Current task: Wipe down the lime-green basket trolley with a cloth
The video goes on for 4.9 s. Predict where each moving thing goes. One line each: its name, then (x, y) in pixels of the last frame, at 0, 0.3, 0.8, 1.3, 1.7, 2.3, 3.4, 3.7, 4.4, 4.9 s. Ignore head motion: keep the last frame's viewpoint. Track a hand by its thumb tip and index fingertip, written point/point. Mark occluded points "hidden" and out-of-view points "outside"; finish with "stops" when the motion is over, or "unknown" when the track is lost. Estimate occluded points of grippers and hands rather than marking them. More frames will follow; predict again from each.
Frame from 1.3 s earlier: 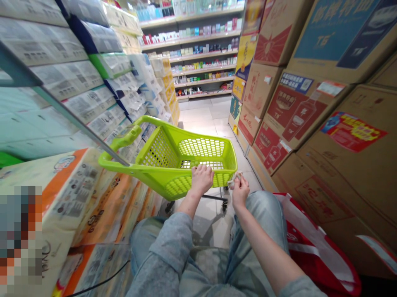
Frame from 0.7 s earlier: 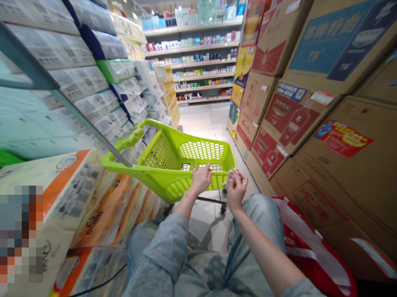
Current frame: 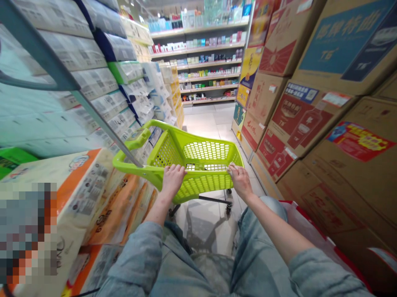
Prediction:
lime-green basket trolley: (186, 165) (190, 163) (192, 164) (195, 163) (197, 162) stops
small grey-white cloth: (231, 167) (202, 167) (242, 163) (239, 162) (208, 172) (251, 162) (231, 177) (233, 174) (229, 176) (228, 176)
left hand: (186, 172)/(183, 173) (192, 172)/(189, 174) (193, 174)/(194, 171) (194, 171)/(191, 173) (198, 170)/(195, 172) (199, 170)/(196, 173) (201, 172)/(198, 174) stops
right hand: (230, 174)/(227, 167) (203, 173)/(200, 167) (243, 167)/(238, 164) (238, 166)/(236, 159) (207, 178)/(203, 172) (250, 164)/(247, 161) (232, 175)/(231, 171) (234, 173)/(231, 170) (231, 177)/(227, 173) (229, 176)/(226, 173)

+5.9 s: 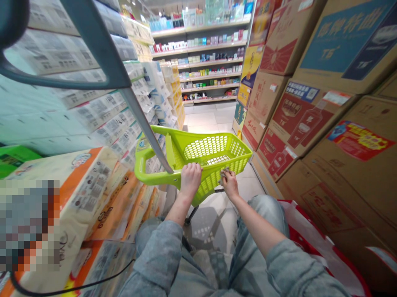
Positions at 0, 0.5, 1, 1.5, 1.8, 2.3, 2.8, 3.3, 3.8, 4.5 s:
small grey-white cloth: (224, 175) (220, 175) (220, 180) (219, 172) (219, 164) (220, 164) (206, 168) (221, 163) (211, 168) (232, 164)
left hand: (201, 169)/(198, 171) (201, 169)/(198, 171) (201, 169)/(198, 172) (201, 169)/(198, 172) (201, 170)/(197, 172) (201, 169)/(198, 172) (197, 173)/(198, 169) (191, 174)/(194, 166) stops
right hand: (224, 177)/(220, 172) (221, 179)/(216, 174) (219, 178)/(221, 175) (219, 171)/(220, 165) (220, 168)/(215, 161) (220, 165)/(216, 160) (205, 170)/(203, 164) (219, 163)/(216, 159) (212, 169)/(209, 162) (231, 163)/(230, 159)

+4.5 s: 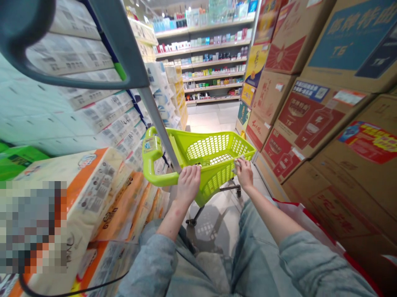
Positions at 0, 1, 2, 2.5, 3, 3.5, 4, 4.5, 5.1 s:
small grey-white cloth: (237, 165) (218, 162) (215, 163) (212, 164) (212, 164) (222, 170) (219, 171) (213, 183) (207, 181)
left hand: (197, 175)/(200, 166) (198, 177)/(200, 168) (191, 179)/(196, 171) (184, 170)/(181, 164) (184, 169)/(179, 160) (191, 168)/(185, 157) (194, 169)/(187, 157) (195, 168)/(189, 157) (191, 170)/(187, 158)
right hand: (236, 164)/(235, 160) (219, 161)/(214, 161) (217, 166)/(213, 160) (212, 166)/(208, 158) (212, 168)/(209, 159) (222, 168)/(222, 166) (221, 169)/(218, 167) (213, 183)/(210, 180) (209, 179)/(208, 178)

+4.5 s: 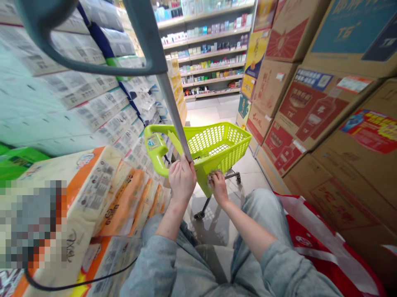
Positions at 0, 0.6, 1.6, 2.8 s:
lime-green basket trolley: (200, 153) (198, 153) (196, 156) (195, 160)
small grey-white cloth: (212, 178) (206, 176) (213, 158) (200, 169)
left hand: (192, 164)/(185, 153) (188, 166)/(183, 154) (184, 170)/(182, 154) (186, 171)/(182, 174)
right hand: (212, 178)/(208, 175) (208, 175)/(207, 173) (215, 154)/(212, 154) (203, 168)/(199, 165)

